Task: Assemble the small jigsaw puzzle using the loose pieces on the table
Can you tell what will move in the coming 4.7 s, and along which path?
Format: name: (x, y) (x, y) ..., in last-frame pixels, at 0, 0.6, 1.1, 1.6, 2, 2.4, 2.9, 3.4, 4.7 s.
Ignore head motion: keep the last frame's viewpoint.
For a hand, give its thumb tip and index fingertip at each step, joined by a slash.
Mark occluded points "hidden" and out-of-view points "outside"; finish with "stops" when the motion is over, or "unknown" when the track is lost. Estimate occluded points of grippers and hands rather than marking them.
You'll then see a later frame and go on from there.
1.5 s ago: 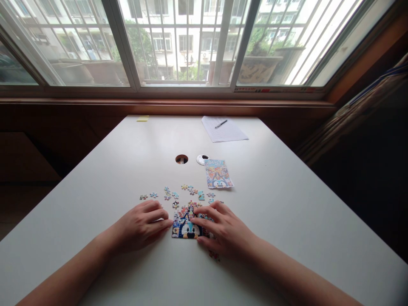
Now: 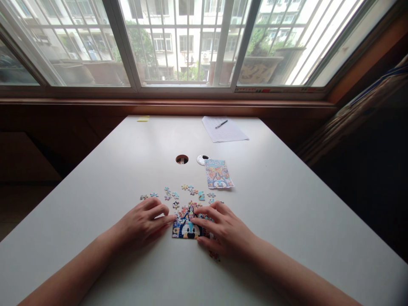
left hand: (165, 223)/(176, 219) (158, 216)/(167, 213) (135, 197)/(144, 193) (132, 196)/(139, 191) (134, 198)/(140, 193) (135, 198)/(142, 194) (136, 198)/(143, 196) stops
right hand: (201, 238)/(191, 221) (200, 238)/(192, 221) (200, 238)/(191, 222) (200, 238)/(191, 222) (200, 236)/(192, 222) (223, 203)/(213, 204) (239, 188)/(229, 193) stops

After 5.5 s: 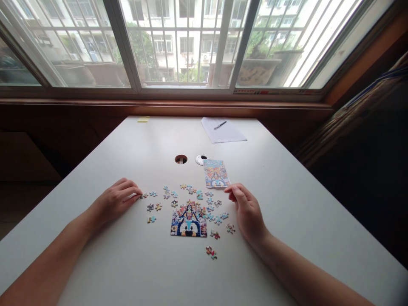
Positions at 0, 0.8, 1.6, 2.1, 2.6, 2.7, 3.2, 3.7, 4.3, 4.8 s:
left hand: (138, 196)/(142, 196) (138, 196)/(142, 196) (139, 195)/(142, 195) (165, 206)/(169, 204) (171, 205)/(176, 203) (172, 206)/(177, 204) (175, 206)/(178, 206) (175, 205)/(178, 205) (173, 201)/(178, 202) (175, 205)/(178, 203)
right hand: (234, 188)/(227, 194) (235, 188)/(227, 194) (235, 188)/(227, 195) (232, 191)/(225, 199) (230, 194)/(223, 203) (230, 194)/(223, 203) stops

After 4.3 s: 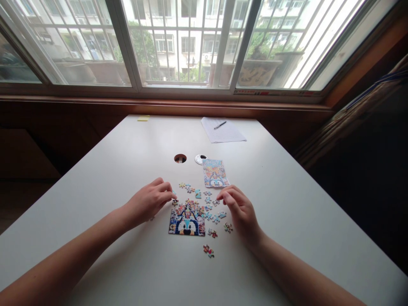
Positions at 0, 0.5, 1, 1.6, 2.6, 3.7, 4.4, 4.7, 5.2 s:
left hand: (172, 200)/(177, 200) (173, 204)/(177, 202) (173, 202)/(178, 200) (172, 203)/(177, 203) (173, 204)/(178, 197) (171, 202)/(170, 204) (169, 199)/(177, 198) (173, 200)/(176, 202) (174, 203)/(174, 202)

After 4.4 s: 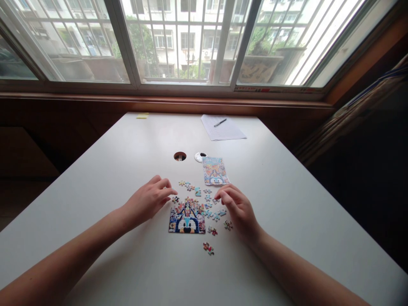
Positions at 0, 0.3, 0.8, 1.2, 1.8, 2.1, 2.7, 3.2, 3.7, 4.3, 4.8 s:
left hand: (168, 198)/(176, 196) (173, 198)/(176, 200) (174, 201)/(174, 200) (174, 201)/(173, 201) (174, 203)/(172, 202) (170, 198)/(174, 198) (171, 199)/(175, 201) (170, 201)/(176, 200) (169, 201)/(176, 198) (169, 222)/(181, 212) (169, 223)/(181, 214)
right hand: (223, 193)/(218, 202) (222, 193)/(217, 202) (222, 193)/(217, 202) (222, 193)/(217, 202) (222, 193)/(217, 202) (221, 193)/(216, 203) (221, 193)/(216, 203) (221, 193)/(216, 203) (222, 193)/(217, 203) (221, 193)/(216, 203) (214, 196)/(210, 204)

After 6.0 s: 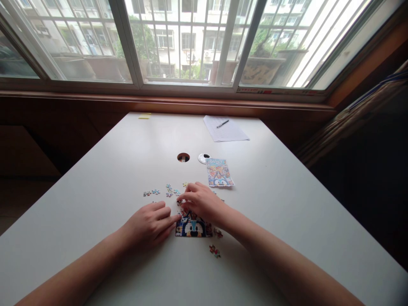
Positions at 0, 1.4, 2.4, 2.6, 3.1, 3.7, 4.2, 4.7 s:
right hand: (183, 204)/(177, 202) (184, 200)/(178, 200) (183, 203)/(182, 203) (183, 203)/(182, 203) (186, 202)/(182, 205) (185, 204)/(185, 206) (185, 208)/(182, 205) (185, 206)/(179, 205)

